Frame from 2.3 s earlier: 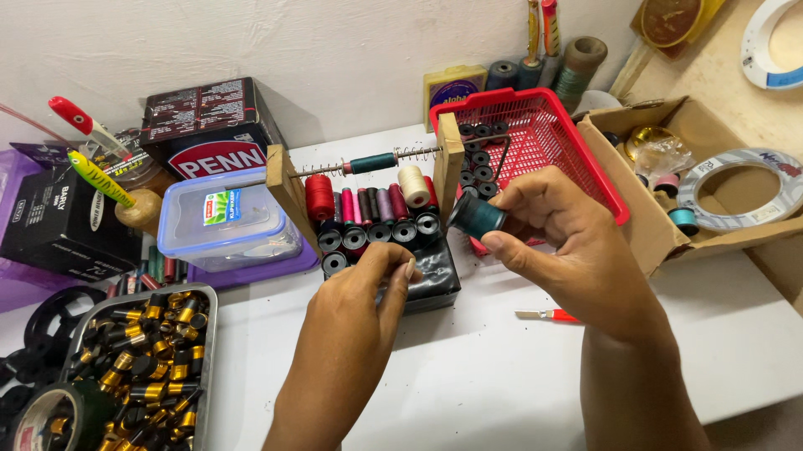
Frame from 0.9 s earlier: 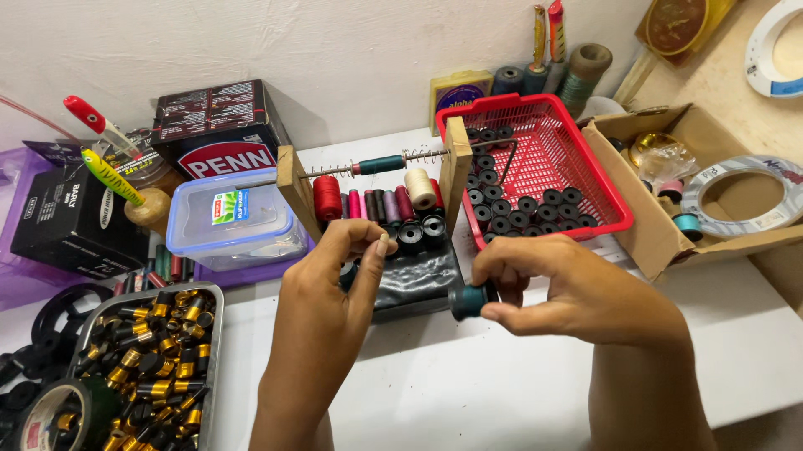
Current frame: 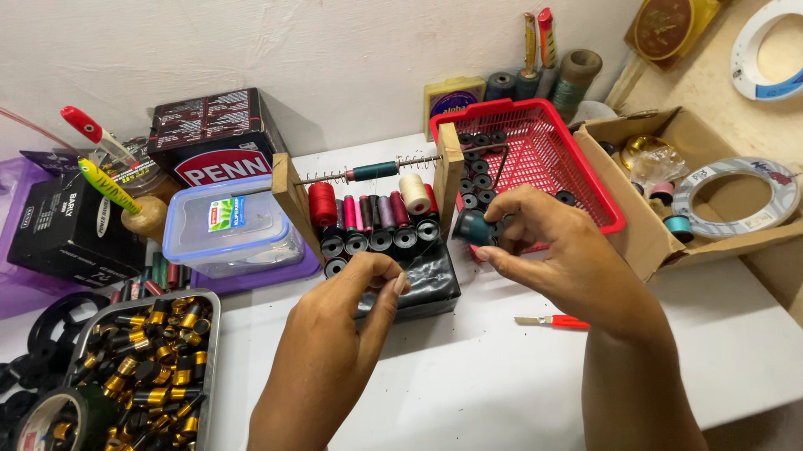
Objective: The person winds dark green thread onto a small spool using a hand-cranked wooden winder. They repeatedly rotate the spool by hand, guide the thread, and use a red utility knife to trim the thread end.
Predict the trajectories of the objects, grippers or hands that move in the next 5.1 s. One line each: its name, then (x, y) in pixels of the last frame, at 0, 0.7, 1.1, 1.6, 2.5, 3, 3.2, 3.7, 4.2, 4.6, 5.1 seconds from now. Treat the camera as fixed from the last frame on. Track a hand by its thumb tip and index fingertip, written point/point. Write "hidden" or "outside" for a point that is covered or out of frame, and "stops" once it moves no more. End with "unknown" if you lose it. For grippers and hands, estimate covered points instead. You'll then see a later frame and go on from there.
small black spool of dark green thread: (474, 227) (482, 215) (484, 215) (481, 217) (432, 293) (436, 293) (432, 298) (435, 296) (441, 297) (448, 296) (445, 311)
left hand: (399, 288)/(397, 289) (404, 286)/(402, 290) (403, 283)/(401, 284) (407, 279)/(406, 272) (398, 296)/(417, 267) (407, 314)/(407, 322) (398, 315)/(399, 325) (407, 318)/(410, 325) (410, 319)/(414, 321) (413, 321)/(410, 302) (413, 321)/(415, 301)
right hand: (480, 256)/(488, 230) (484, 246)/(499, 217) (486, 243)/(498, 216) (486, 242)/(499, 217) (441, 317)/(445, 290) (440, 314)/(443, 289) (439, 319)/(440, 295) (439, 315)/(446, 291) (453, 309)/(457, 291) (462, 293)/(464, 291) (462, 306)/(460, 304)

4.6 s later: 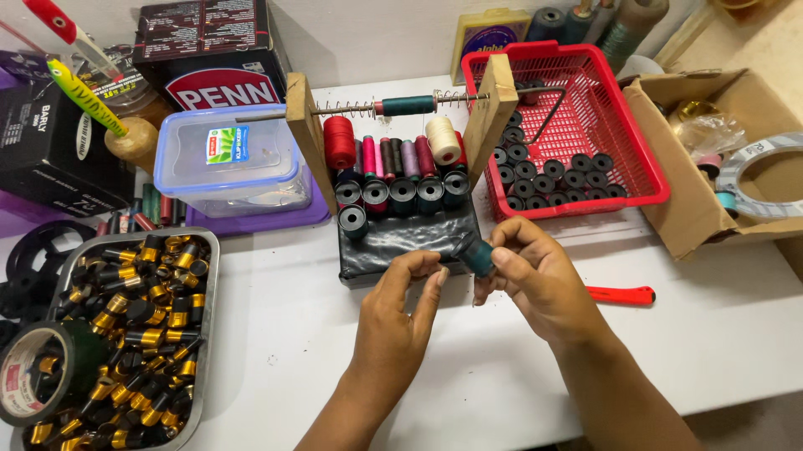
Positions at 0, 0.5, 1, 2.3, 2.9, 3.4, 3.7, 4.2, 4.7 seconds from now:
small black spool of dark green thread: (478, 256) (476, 272) (458, 330) (490, 242) (496, 230) (499, 224) (495, 229) (488, 248) (483, 289)
left hand: (439, 279)/(436, 259) (439, 279)/(442, 258) (411, 274)/(416, 261) (433, 283)/(437, 283) (435, 290)/(438, 275) (434, 288)/(437, 279) (435, 288)/(438, 277) (436, 289)/(441, 261) (431, 285)/(434, 247)
right hand: (496, 254)/(496, 252) (498, 268)/(492, 265) (473, 339)/(465, 323) (487, 266)/(508, 239) (496, 258)/(512, 224) (498, 250)/(516, 218) (501, 252)/(511, 223) (515, 252)/(504, 240) (512, 286)/(492, 271)

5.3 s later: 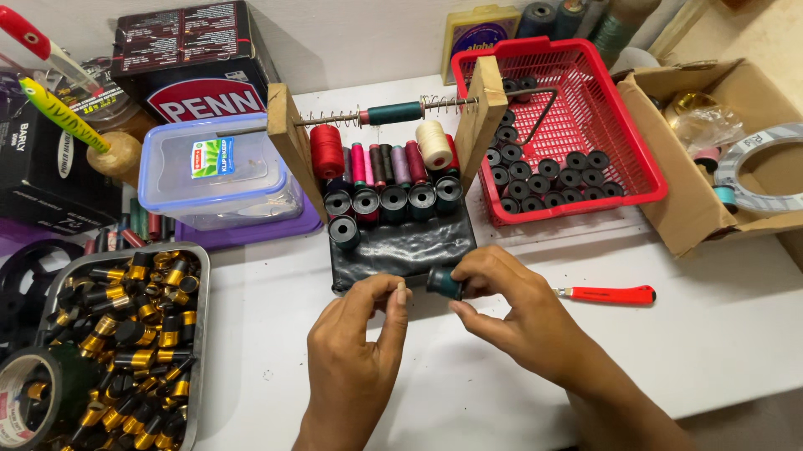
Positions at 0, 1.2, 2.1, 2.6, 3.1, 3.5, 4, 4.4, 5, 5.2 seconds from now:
small black spool of dark green thread: (445, 282) (501, 233) (490, 259) (476, 361) (462, 268) (469, 258) (480, 246) (487, 243) (476, 263) (475, 275)
left hand: (400, 294)/(399, 290) (413, 302)/(412, 291) (412, 298)/(419, 284) (392, 291)/(396, 263) (400, 302)/(404, 298) (402, 301)/(408, 298) (408, 300)/(414, 297) (416, 297)/(419, 298) (418, 298)/(417, 263) (414, 295)/(413, 257)
right hand: (453, 309)/(453, 283) (502, 262)/(525, 234) (518, 264)/(504, 253) (497, 361)/(482, 340) (468, 294)/(472, 269) (473, 279)/(479, 253) (480, 272)/(493, 245) (488, 274)/(506, 242) (500, 272)/(493, 253) (502, 283)/(490, 265)

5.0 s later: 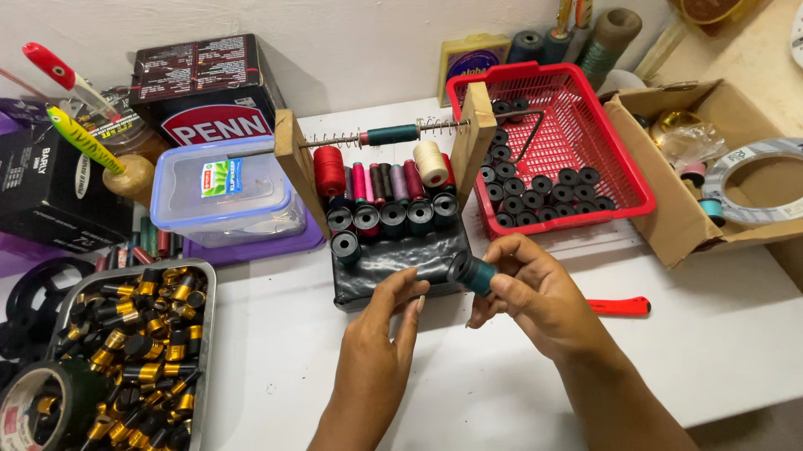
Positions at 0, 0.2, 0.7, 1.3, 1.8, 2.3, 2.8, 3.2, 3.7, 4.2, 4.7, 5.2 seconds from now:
small black spool of dark green thread: (473, 273) (472, 284) (447, 329) (464, 270) (466, 266) (476, 262) (473, 272) (475, 280) (467, 380) (466, 276) (477, 261) (483, 257)
left hand: (418, 307)/(416, 274) (414, 304)/(412, 268) (387, 296)/(389, 284) (405, 310)/(407, 307) (405, 309)/(407, 305) (415, 309)/(418, 305) (416, 304)/(419, 300) (419, 304)/(424, 289) (396, 297)/(403, 271) (398, 307)/(399, 297) (402, 308)/(406, 300) (408, 306)/(412, 301)
right hand: (496, 281)/(489, 263) (497, 291)/(486, 274) (461, 351)/(459, 326) (469, 294)/(477, 272) (472, 290)/(479, 267) (473, 288)/(495, 257) (488, 292)/(494, 268) (498, 288)/(491, 272) (489, 385)/(473, 357) (469, 302)/(476, 275) (475, 286)/(488, 261) (482, 283)/(501, 253)

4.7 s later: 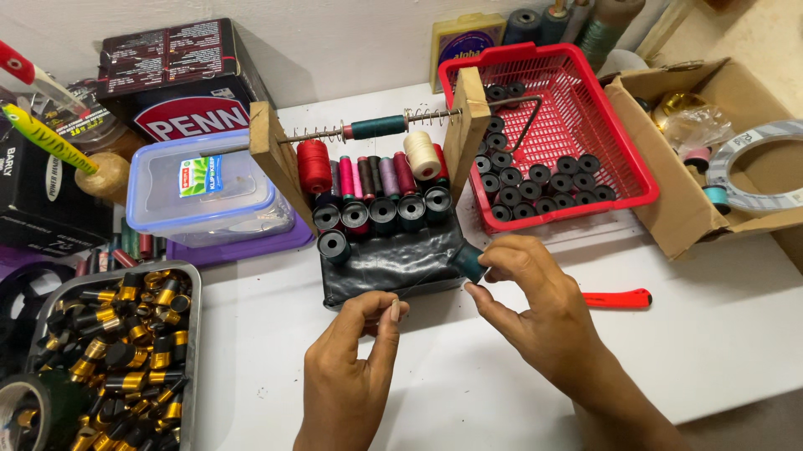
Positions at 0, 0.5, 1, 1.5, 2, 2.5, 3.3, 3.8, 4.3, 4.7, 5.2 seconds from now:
small black spool of dark green thread: (470, 262) (477, 258) (477, 256) (471, 264) (456, 282) (448, 319) (446, 281) (450, 276) (447, 284) (442, 289) (435, 299)
left hand: (392, 315)/(396, 306) (399, 311)/(403, 305) (404, 311)/(406, 305) (408, 312)/(409, 303) (410, 312)/(411, 304) (409, 313)/(414, 293) (398, 312)/(401, 312) (400, 311)/(404, 312) (407, 310)/(412, 310) (414, 319)/(412, 288) (412, 313)/(403, 286)
right hand: (469, 288)/(482, 263) (476, 285)/(496, 254) (478, 289)/(499, 259) (482, 293)/(494, 260) (481, 291)/(474, 275) (478, 318)/(460, 306) (449, 308)/(455, 284) (454, 300)/(461, 278) (452, 314)/(464, 283) (464, 299)/(460, 284) (460, 302)/(454, 299)

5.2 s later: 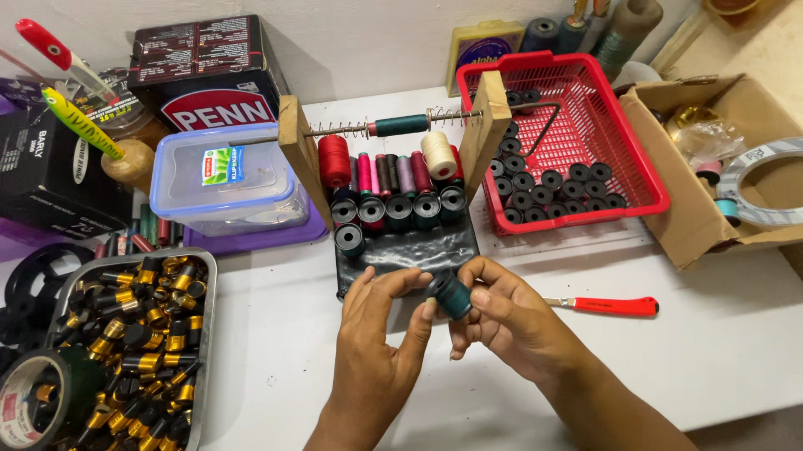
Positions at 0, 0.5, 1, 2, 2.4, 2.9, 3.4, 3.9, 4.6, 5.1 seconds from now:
small black spool of dark green thread: (449, 294) (454, 282) (444, 280) (451, 281) (446, 271) (430, 289) (385, 288) (382, 289) (391, 289) (394, 291)
red utility knife: (600, 304) (600, 304) (600, 304) (600, 304) (600, 304) (600, 304) (600, 304) (600, 304) (602, 314) (547, 305)
left hand: (427, 306)/(419, 279) (388, 295)/(368, 265) (424, 297)/(419, 278) (413, 310)/(374, 261) (415, 291)/(421, 291) (411, 291)/(442, 269) (361, 287)/(393, 271) (360, 284)/(391, 277) (371, 278)/(411, 271) (370, 269)/(414, 279)
right hand: (474, 297)/(467, 295) (472, 295)/(474, 286) (463, 292)/(461, 281) (476, 286)/(467, 283) (466, 281)/(464, 274) (447, 303)/(443, 296) (445, 308)/(431, 301) (438, 330)/(436, 321) (576, 323)/(580, 310) (537, 313)/(535, 283)

